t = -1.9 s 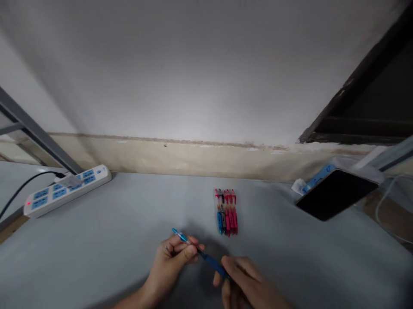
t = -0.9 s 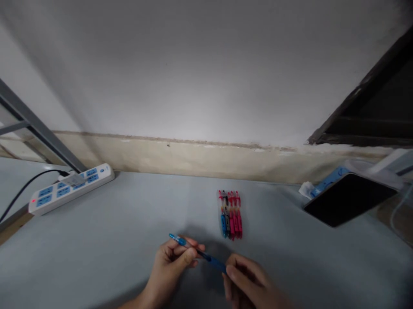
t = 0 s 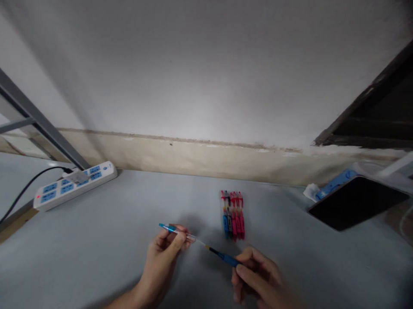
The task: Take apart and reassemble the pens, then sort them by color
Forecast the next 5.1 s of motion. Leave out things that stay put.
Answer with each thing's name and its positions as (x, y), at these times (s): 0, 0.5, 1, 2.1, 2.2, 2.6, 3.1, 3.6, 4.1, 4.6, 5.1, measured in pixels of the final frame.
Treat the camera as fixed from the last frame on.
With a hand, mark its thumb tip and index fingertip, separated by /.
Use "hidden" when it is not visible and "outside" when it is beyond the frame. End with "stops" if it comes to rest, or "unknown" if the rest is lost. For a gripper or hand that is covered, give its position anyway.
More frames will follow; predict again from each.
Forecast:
blue pen: (208, 247) (209, 257) (208, 262) (206, 260) (205, 260) (193, 251) (195, 257) (194, 259) (193, 257) (192, 261) (196, 238)
left hand: (185, 230)/(184, 229) (199, 251)/(195, 249) (205, 262)/(200, 257) (201, 252)/(201, 251) (201, 252)/(201, 250) (195, 235)/(194, 211) (199, 237)/(193, 217) (198, 237)/(193, 219) (196, 236)/(191, 217) (196, 235)/(191, 219) (203, 220)/(197, 200)
right hand: (233, 261)/(240, 272) (228, 266)/(230, 269) (230, 263)/(223, 276) (223, 275)/outside unknown

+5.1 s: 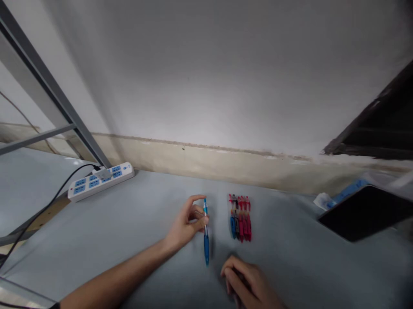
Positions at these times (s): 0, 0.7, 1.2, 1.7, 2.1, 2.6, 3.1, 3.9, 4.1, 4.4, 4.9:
blue pen: (206, 232) (218, 214) stops
blue pen with red top: (232, 216) (232, 216) (231, 216) (250, 235) (219, 248) (216, 242) stops
left hand: (212, 217)/(206, 199) (217, 207)/(217, 198) (210, 243)/(213, 236) (208, 235)/(206, 228) (198, 223)/(199, 225) (199, 224)/(200, 223) stops
right hand: (223, 266)/(225, 285) (229, 258)/(225, 264) (233, 242)/(224, 240) (275, 243)/(274, 241) (244, 263)/(243, 264) (231, 250)/(221, 262) (223, 258)/(224, 277) (228, 255)/(231, 266) (229, 250)/(229, 265) (229, 252)/(232, 263) (231, 248)/(230, 265)

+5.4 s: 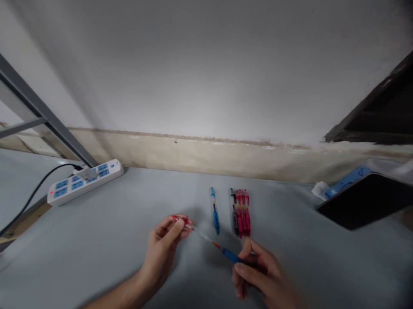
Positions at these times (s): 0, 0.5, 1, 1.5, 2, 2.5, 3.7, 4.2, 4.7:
blue pen with red top: (214, 244) (213, 241) (216, 245) (215, 245) (213, 241) (214, 244) (205, 240) (203, 249) (200, 251)
left hand: (184, 219)/(185, 218) (178, 214)/(179, 214) (196, 232)/(196, 231) (196, 230)/(197, 228) (194, 227)/(196, 226) (194, 229)/(196, 227) (197, 227)/(196, 209) (200, 228)/(194, 214) (200, 227)/(193, 213)
right hand: (231, 260)/(246, 264) (236, 259)/(249, 264) (232, 254)/(237, 261) (236, 248)/(230, 265) (232, 253)/(232, 260) (233, 258)/(235, 270) (223, 261)/(224, 278) (224, 260)/(220, 267) (224, 259)/(220, 265)

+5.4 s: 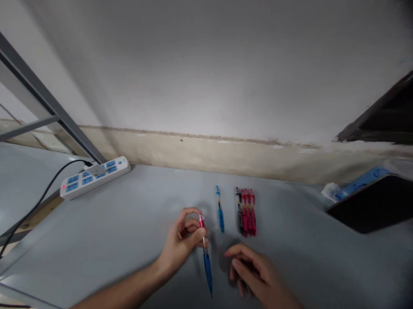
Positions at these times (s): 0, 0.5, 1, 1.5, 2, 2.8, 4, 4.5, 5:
blue pen with red top: (205, 251) (204, 245) (203, 248) (202, 244) (210, 228) (217, 207) stops
black pen: (239, 211) (239, 211) (239, 211) (239, 211) (239, 211) (240, 210) (227, 251) (211, 245) (221, 245)
left hand: (208, 228)/(201, 214) (205, 224)/(197, 213) (203, 224)/(195, 214) (201, 221)/(194, 212) (213, 208)/(203, 197) (214, 235)/(213, 222) (208, 233)/(212, 229) (198, 222)/(199, 220) (205, 230)/(205, 227)
right hand: (230, 256)/(225, 262) (231, 256)/(225, 263) (229, 254)/(225, 262) (229, 255)/(225, 261) (230, 255)/(225, 260) (239, 238)/(231, 237) unknown

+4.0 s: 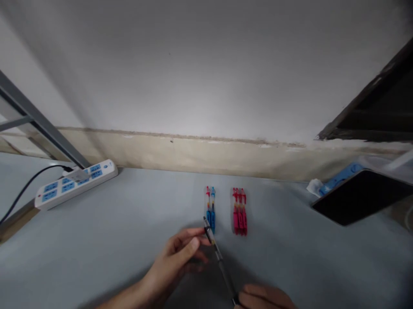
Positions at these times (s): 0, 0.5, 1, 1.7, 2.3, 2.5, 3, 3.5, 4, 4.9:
black pen: (219, 257) (202, 252) (212, 250) (212, 248) (211, 246) (210, 245) (210, 246) (211, 240) (214, 238) (212, 248)
left hand: (200, 238)/(204, 233) (189, 227)/(191, 224) (197, 236)/(196, 232) (195, 235)/(194, 231) (194, 233)/(192, 231) (193, 232)/(191, 230) (193, 233)/(191, 230) (183, 222)/(183, 221) (179, 220)/(179, 220) (195, 237)/(193, 238)

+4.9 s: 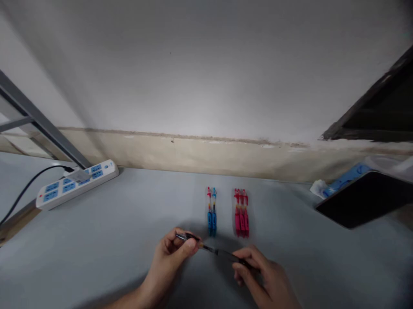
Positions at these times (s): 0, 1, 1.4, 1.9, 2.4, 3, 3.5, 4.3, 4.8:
black pen: (213, 251) (213, 251) (211, 247) (214, 253) (212, 248) (199, 260) (197, 256) (196, 255) (196, 264)
left hand: (196, 238)/(194, 240) (196, 237)/(193, 237) (196, 235)/(192, 237) (198, 243)/(195, 240) (198, 235)/(198, 227) (200, 230)/(193, 221) (198, 228)/(188, 218) (196, 229)/(184, 220) (197, 232)/(187, 223)
right hand: (234, 260)/(232, 264) (234, 254)/(233, 272) (234, 259)/(232, 269) (230, 253)/(252, 285) (231, 248)/(232, 285) (234, 247)/(234, 279) stops

